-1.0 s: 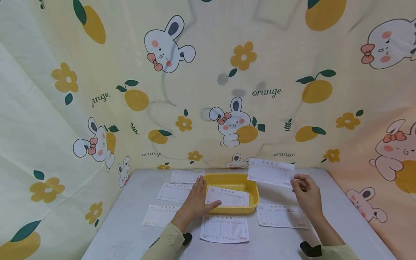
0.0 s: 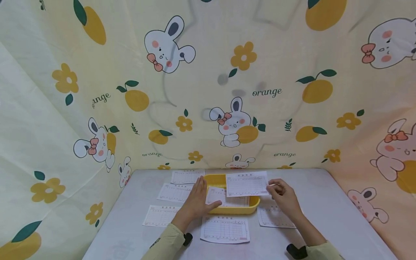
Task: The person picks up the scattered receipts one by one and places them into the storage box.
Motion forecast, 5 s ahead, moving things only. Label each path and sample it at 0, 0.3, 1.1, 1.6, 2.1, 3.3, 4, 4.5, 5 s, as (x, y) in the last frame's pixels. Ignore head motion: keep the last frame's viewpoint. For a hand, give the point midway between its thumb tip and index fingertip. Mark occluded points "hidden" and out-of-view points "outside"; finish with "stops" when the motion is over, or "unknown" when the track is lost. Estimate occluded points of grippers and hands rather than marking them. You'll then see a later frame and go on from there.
white paper receipt: (247, 184) (242, 186) (237, 188) (233, 189) (232, 191) (229, 198) stops
right hand: (271, 185) (266, 186) (259, 187) (255, 188) (253, 190) (265, 189) (282, 197) (294, 202) (300, 207)

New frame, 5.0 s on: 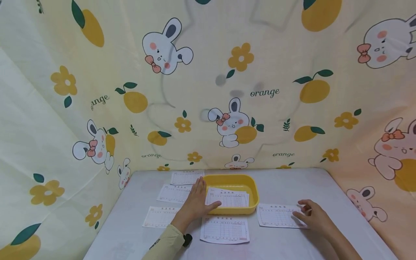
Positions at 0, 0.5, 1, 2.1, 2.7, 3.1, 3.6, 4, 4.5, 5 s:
white paper receipt: (281, 216) (281, 216) (281, 216) (281, 212) (283, 208) (284, 201) (286, 193) (286, 187) (273, 185) (259, 186)
right hand: (300, 207) (300, 213) (301, 215) (303, 205) (305, 199) (309, 196) (312, 190) (313, 186) (299, 185) (284, 185)

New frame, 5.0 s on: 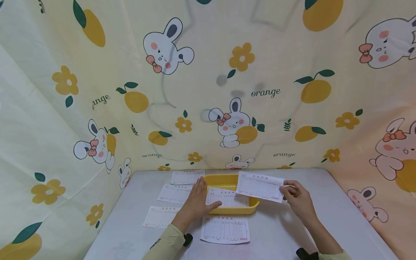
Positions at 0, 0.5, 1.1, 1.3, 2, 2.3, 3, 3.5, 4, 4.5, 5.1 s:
white paper receipt: (260, 186) (250, 189) (243, 190) (240, 190) (235, 192) (234, 193) (232, 194) (231, 194) (227, 198) stops
right hand: (284, 185) (273, 185) (265, 186) (263, 186) (257, 186) (254, 187) (252, 188) (253, 186) (255, 183) (251, 182) (243, 186)

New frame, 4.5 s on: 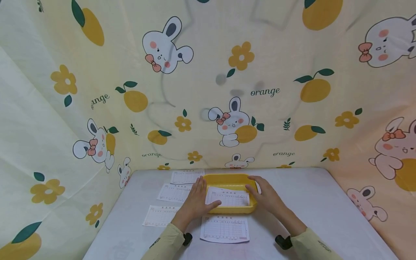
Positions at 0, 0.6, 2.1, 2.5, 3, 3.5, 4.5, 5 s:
right hand: (251, 181) (243, 185) unknown

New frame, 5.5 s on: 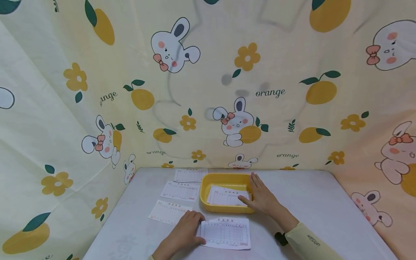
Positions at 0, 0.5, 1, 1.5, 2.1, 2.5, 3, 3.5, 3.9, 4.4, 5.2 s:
white paper receipt: (226, 233) (229, 241) (232, 239) (228, 232) (221, 224) (216, 216) (213, 206) (211, 195) (210, 189) (215, 187) (224, 190)
left hand: (210, 232) (211, 230) (214, 227) (211, 220) (204, 210) (199, 203) (196, 195) (193, 187) (193, 182) (200, 179) (211, 180)

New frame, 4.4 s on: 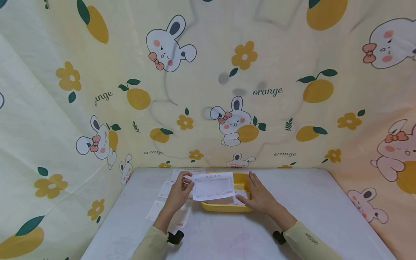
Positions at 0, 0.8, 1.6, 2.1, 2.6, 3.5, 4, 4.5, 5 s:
white paper receipt: (213, 186) (222, 189) (225, 192) (226, 196) stops
left hand: (197, 179) (209, 179) (212, 181) (205, 183) (195, 189) (170, 197) (164, 201) (162, 205) (161, 206)

